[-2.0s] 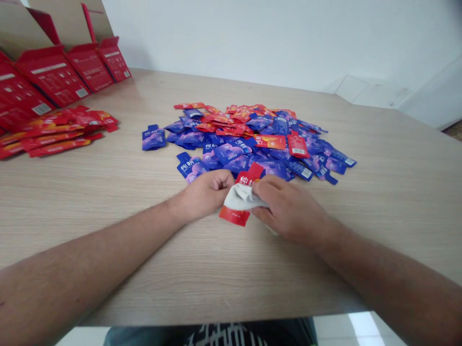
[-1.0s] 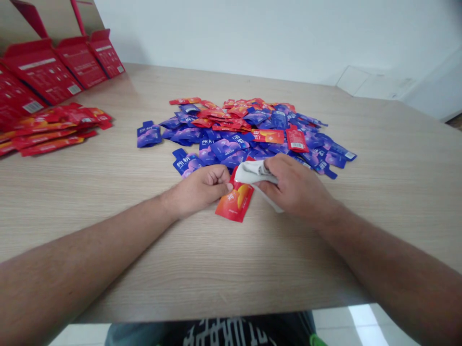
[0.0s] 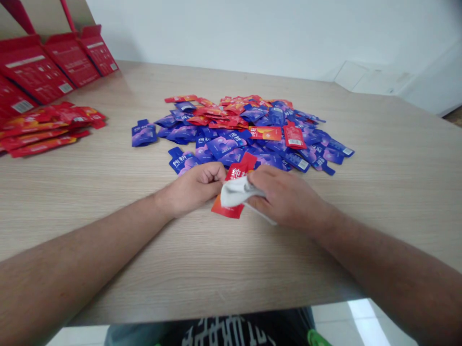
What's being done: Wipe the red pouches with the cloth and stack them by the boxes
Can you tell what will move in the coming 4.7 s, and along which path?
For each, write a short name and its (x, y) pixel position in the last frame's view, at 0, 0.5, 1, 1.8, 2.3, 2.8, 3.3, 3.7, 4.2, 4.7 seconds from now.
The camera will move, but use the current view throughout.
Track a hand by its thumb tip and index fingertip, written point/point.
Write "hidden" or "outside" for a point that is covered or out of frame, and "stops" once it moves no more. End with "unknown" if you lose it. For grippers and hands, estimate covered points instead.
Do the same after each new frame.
white cloth: (240, 193) (250, 175) (226, 218) (232, 203) (251, 174) (233, 203) (241, 187) (249, 176) (240, 188) (234, 197)
right hand: (247, 194)/(252, 190) (249, 188)/(256, 183) (243, 205)/(245, 199) (245, 199)/(249, 196) (250, 187)/(254, 182) (247, 197)/(250, 193) (247, 194)/(251, 189) (249, 188)/(253, 183) (248, 194)/(251, 190) (247, 197)/(249, 192)

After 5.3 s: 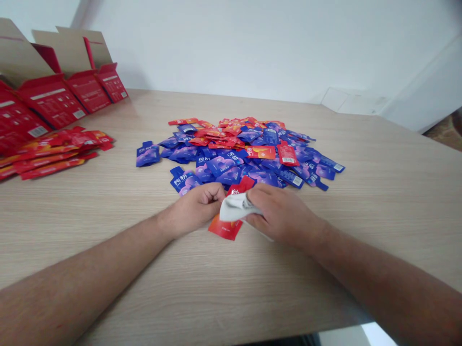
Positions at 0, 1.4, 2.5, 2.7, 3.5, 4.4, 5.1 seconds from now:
white cloth: (238, 208) (236, 210) (270, 181) (271, 196) (261, 204) (241, 204) (228, 224)
red pouch with orange fruit print: (231, 210) (232, 209) (234, 201) (231, 198) hidden (229, 205) (231, 198)
left hand: (233, 205)/(223, 207) (232, 204)/(222, 208) (229, 196)/(219, 198) (226, 191)/(222, 193) unknown
right hand: (247, 210)/(250, 205) (246, 213)/(248, 207) (261, 174)/(263, 171) (266, 183)/(256, 180) (247, 196)/(245, 191) (246, 208)/(247, 203) (243, 220)/(241, 215)

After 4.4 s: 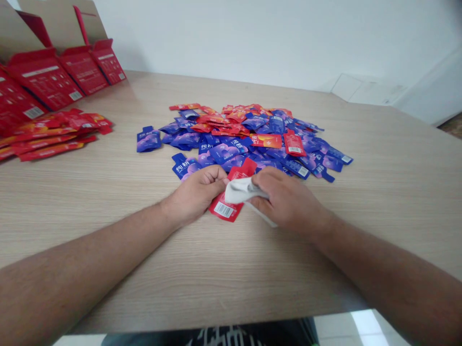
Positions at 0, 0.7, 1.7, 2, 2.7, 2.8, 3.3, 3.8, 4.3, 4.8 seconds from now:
white cloth: (244, 192) (230, 212) (232, 208) (247, 186) (253, 180) (237, 200) (238, 199) (251, 182) (235, 206) (245, 190)
right hand: (249, 197)/(251, 192) (246, 209)/(244, 204) (247, 204)/(249, 200) (250, 195)/(256, 190) (252, 191)/(258, 186) (249, 201)/(253, 196) (248, 202)/(251, 197) (251, 195)/(255, 189) (249, 201)/(252, 197) (250, 197)/(255, 192)

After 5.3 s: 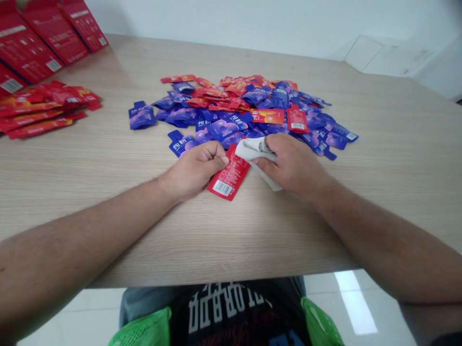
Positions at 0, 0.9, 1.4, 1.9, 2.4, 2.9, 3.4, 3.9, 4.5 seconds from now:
white cloth: (256, 154) (236, 181) (249, 162) (252, 157) (233, 184) (238, 176) (254, 155) (243, 166) (249, 160)
right hand: (253, 164)/(260, 160) (248, 177)/(252, 172) (251, 170)/(256, 166) (252, 167)/(257, 162) (246, 182)/(249, 176) (248, 179)/(251, 174) (252, 167)/(258, 161) (249, 175)/(254, 169) (251, 171)/(256, 165)

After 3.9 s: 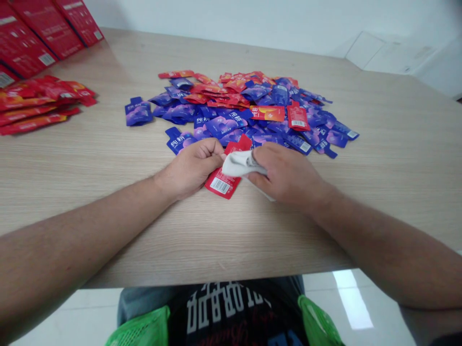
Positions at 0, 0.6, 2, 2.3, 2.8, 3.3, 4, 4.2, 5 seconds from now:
white cloth: (242, 164) (248, 158) (229, 187) (264, 144) (255, 167) (250, 170) (241, 169) stops
red pouch with orange fruit print: (229, 169) (228, 169) (230, 164) (224, 170) (103, 118) hidden hidden hidden hidden
red pouch with orange fruit print: (268, 113) (268, 113) (268, 113) (268, 113) (268, 113) (268, 113) (268, 113) (271, 114) (279, 95)
left hand: (231, 159)/(222, 160) (232, 158)/(222, 160) (232, 157)/(222, 159) (228, 158)/(218, 160) (84, 110)/(84, 114) (62, 98)/(62, 98) (256, 121)/(255, 117) (261, 117)/(262, 117) (256, 92)/(257, 94)
right hand: (248, 173)/(253, 167) (250, 169)/(255, 163) (244, 180)/(247, 175) (263, 144)/(271, 143) (251, 165)/(258, 164) (247, 169)/(252, 166) (239, 171)/(244, 166) stops

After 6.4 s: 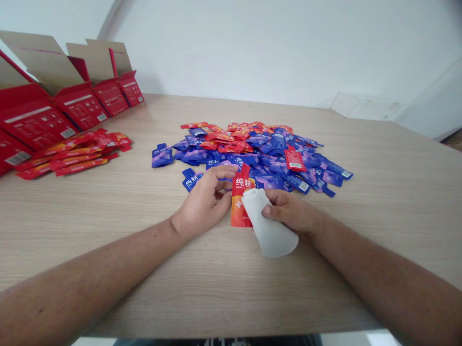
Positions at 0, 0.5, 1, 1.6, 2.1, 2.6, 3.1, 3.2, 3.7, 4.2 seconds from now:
white cloth: (267, 224) (259, 227) (258, 205) (239, 218) (249, 200) (242, 214) (246, 203) (240, 217) (250, 199) (241, 217)
left hand: (231, 192)/(235, 177) (236, 189)/(229, 196) (240, 201)/(233, 204) stops
right hand: (262, 213)/(250, 209) (248, 218)/(245, 214) (256, 204)/(262, 202) (253, 218)/(251, 213) (256, 208)/(255, 202) (253, 216)/(252, 210) (254, 211)/(254, 205) (251, 216)/(251, 211) (255, 207)/(256, 202) (252, 217)/(252, 211)

